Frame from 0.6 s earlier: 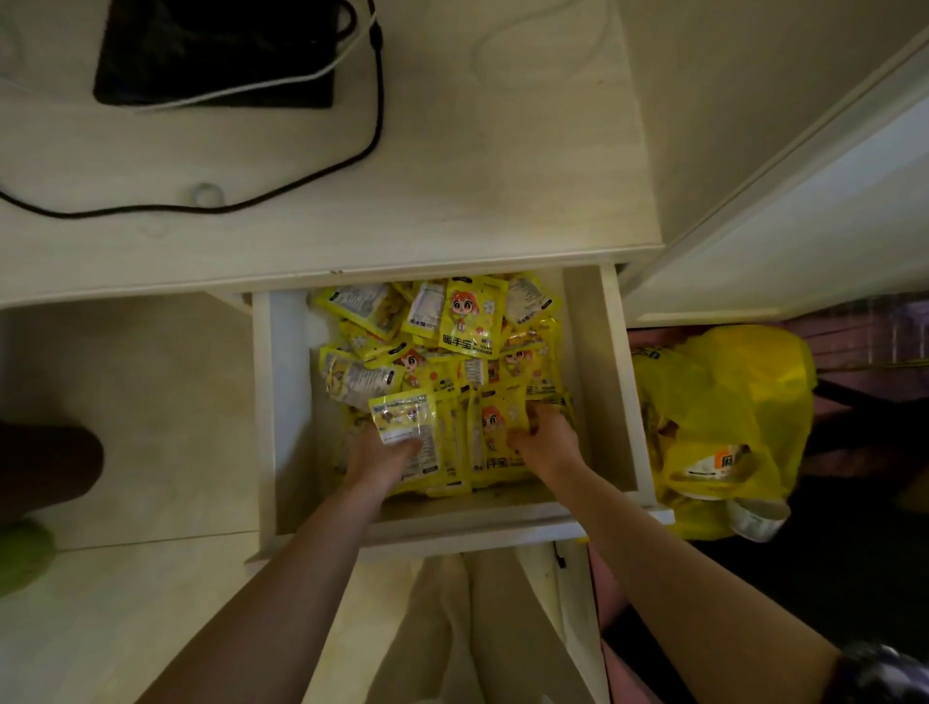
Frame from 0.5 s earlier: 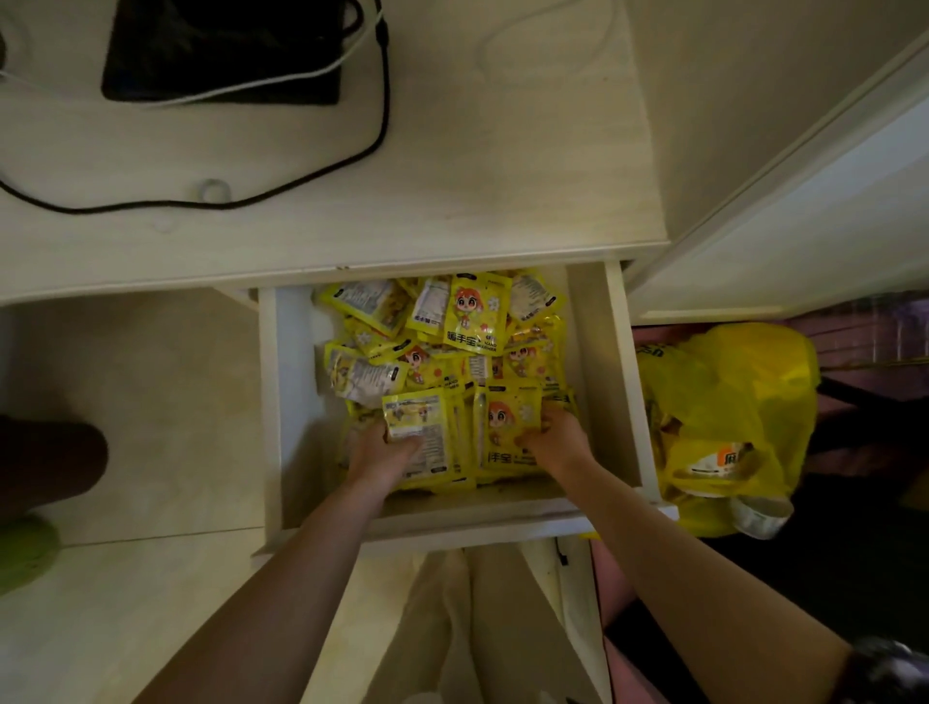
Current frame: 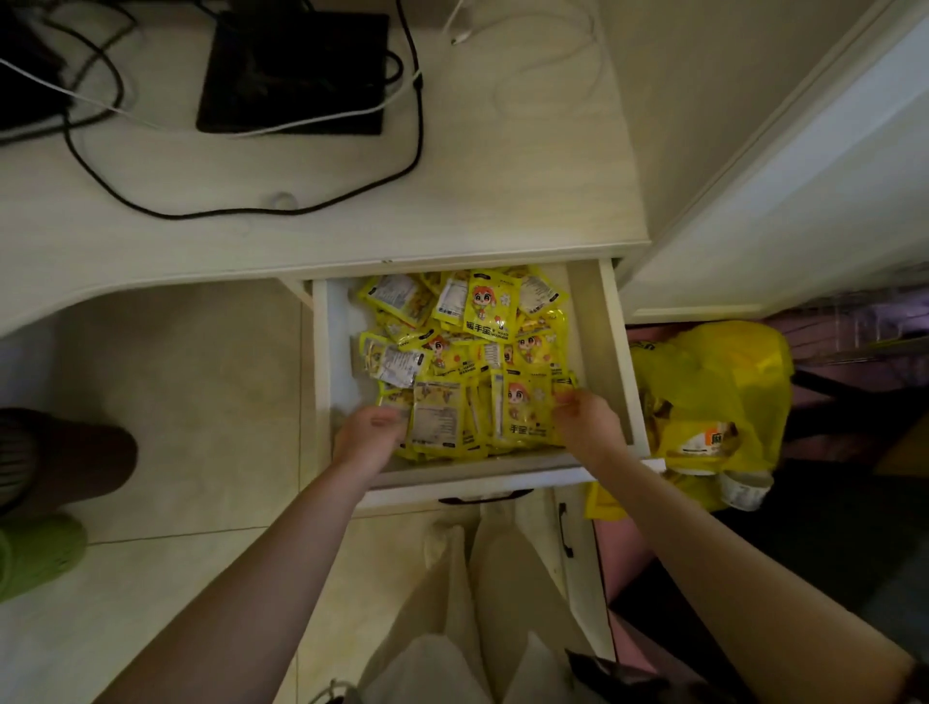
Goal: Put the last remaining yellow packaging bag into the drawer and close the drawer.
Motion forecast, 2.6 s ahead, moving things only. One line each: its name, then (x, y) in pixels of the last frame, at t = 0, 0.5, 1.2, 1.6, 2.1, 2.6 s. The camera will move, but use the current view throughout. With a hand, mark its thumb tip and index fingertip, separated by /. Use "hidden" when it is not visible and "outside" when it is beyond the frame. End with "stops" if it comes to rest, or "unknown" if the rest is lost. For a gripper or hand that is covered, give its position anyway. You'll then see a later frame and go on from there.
white wooden drawer with black handle: (476, 377) (476, 377) (476, 377) (471, 340) (468, 307) (464, 288)
left hand: (405, 427)/(407, 419) (360, 509)/(368, 519) (367, 483)/(371, 486) (363, 418)/(370, 423) (359, 325)/(368, 330) (369, 299)/(370, 285)
right hand: (564, 410)/(553, 398) (577, 502)/(567, 501) (573, 456)/(575, 449) (566, 402)/(567, 397) (554, 313)/(556, 319) (539, 281)/(535, 274)

